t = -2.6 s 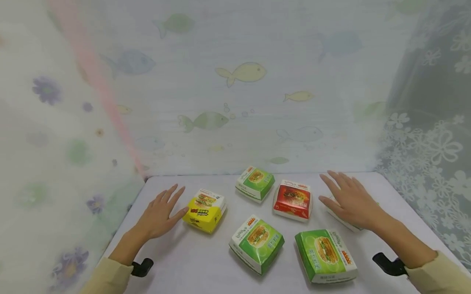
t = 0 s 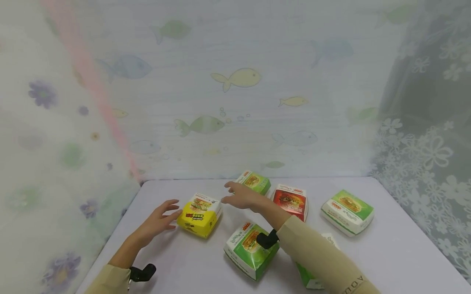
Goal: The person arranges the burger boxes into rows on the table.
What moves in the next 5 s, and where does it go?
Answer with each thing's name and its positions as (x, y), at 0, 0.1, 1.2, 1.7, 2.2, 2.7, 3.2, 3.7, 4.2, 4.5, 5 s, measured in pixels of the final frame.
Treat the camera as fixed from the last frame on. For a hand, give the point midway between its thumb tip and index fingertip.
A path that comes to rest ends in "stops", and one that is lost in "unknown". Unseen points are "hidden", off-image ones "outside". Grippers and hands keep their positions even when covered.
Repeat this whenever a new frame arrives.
left hand: (180, 206) (180, 206) (183, 211) (186, 207) (181, 207) (187, 206) (184, 206) (188, 211) (186, 210) (187, 214) (188, 209)
right hand: (220, 193) (217, 194) (212, 205) (214, 214) (214, 209) (215, 217) (215, 209) (213, 206) (216, 203) (213, 203) (217, 210)

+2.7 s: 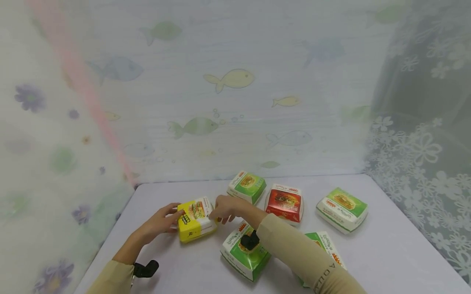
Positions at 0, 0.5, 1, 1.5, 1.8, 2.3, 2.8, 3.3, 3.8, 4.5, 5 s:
yellow burger box: (197, 220) (197, 219) (198, 219) (198, 219) (198, 218) (200, 217) (200, 217) (200, 217) (201, 216) (201, 216) (202, 211)
right hand: (211, 218) (211, 211) (208, 208) (212, 204) (208, 205) (213, 211) (207, 203) (209, 218) (208, 222) (207, 218) (207, 216)

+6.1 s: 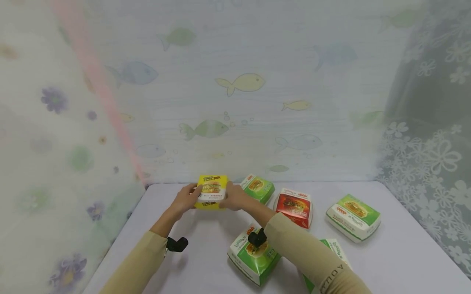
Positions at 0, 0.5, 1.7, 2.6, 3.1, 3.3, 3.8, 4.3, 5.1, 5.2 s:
left hand: (199, 185) (200, 183) (202, 186) (196, 191) (198, 200) (207, 205) (232, 223) (240, 231) (240, 227) (241, 226)
right hand: (220, 199) (221, 197) (225, 198) (234, 205) (259, 219) (264, 225) (269, 243) (267, 242) (265, 233) (267, 239)

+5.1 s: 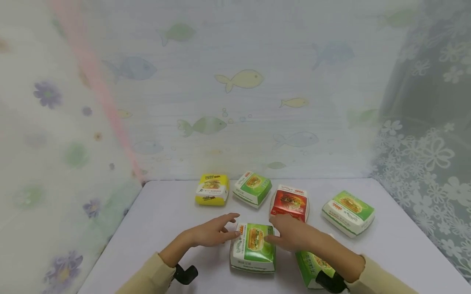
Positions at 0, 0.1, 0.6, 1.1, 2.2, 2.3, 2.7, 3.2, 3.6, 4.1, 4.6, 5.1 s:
green and white burger box: (253, 247) (253, 247) (253, 245) (252, 241) (250, 238) (250, 237) (252, 237) (253, 237) (252, 237) (250, 233) (241, 224) (230, 217)
left hand: (239, 225) (240, 224) (242, 228) (241, 231) (237, 227) (237, 229) (233, 227) (237, 229) (237, 231) (234, 226) (225, 217) (214, 210)
right hand: (265, 232) (266, 237) (267, 251) (266, 237) (268, 239) (265, 235) (267, 230) (266, 243) (267, 245) (264, 241) (252, 232) (240, 226)

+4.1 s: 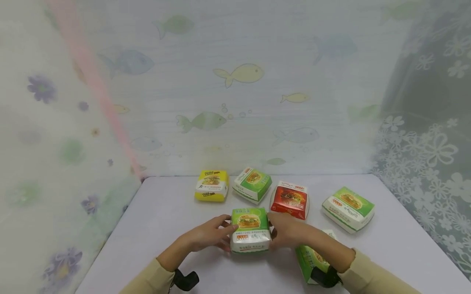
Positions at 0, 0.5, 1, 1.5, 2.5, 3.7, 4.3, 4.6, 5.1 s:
green and white burger box: (250, 229) (237, 216) (226, 209) (214, 214) (202, 226) (204, 229) (215, 231) stops
left hand: (234, 223) (225, 214) (214, 206) (201, 210) (187, 218) (184, 217) (189, 205) (199, 196) (220, 187)
right hand: (264, 237) (253, 229) (240, 223) (228, 227) (210, 231) (215, 237) (233, 229) (243, 222) (259, 206)

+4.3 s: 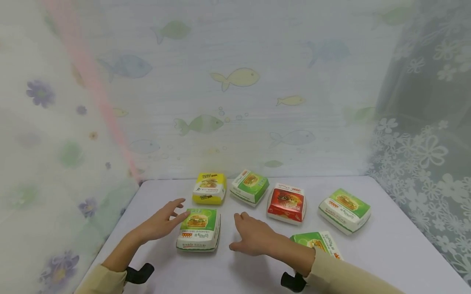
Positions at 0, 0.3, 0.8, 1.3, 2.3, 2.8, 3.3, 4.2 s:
left hand: (186, 207) (196, 198) (217, 190) (227, 185) (240, 174) (242, 184) (243, 189) (244, 182)
right hand: (230, 231) (240, 224) (256, 208) (257, 197) (256, 192) (260, 191) (268, 187) (268, 184)

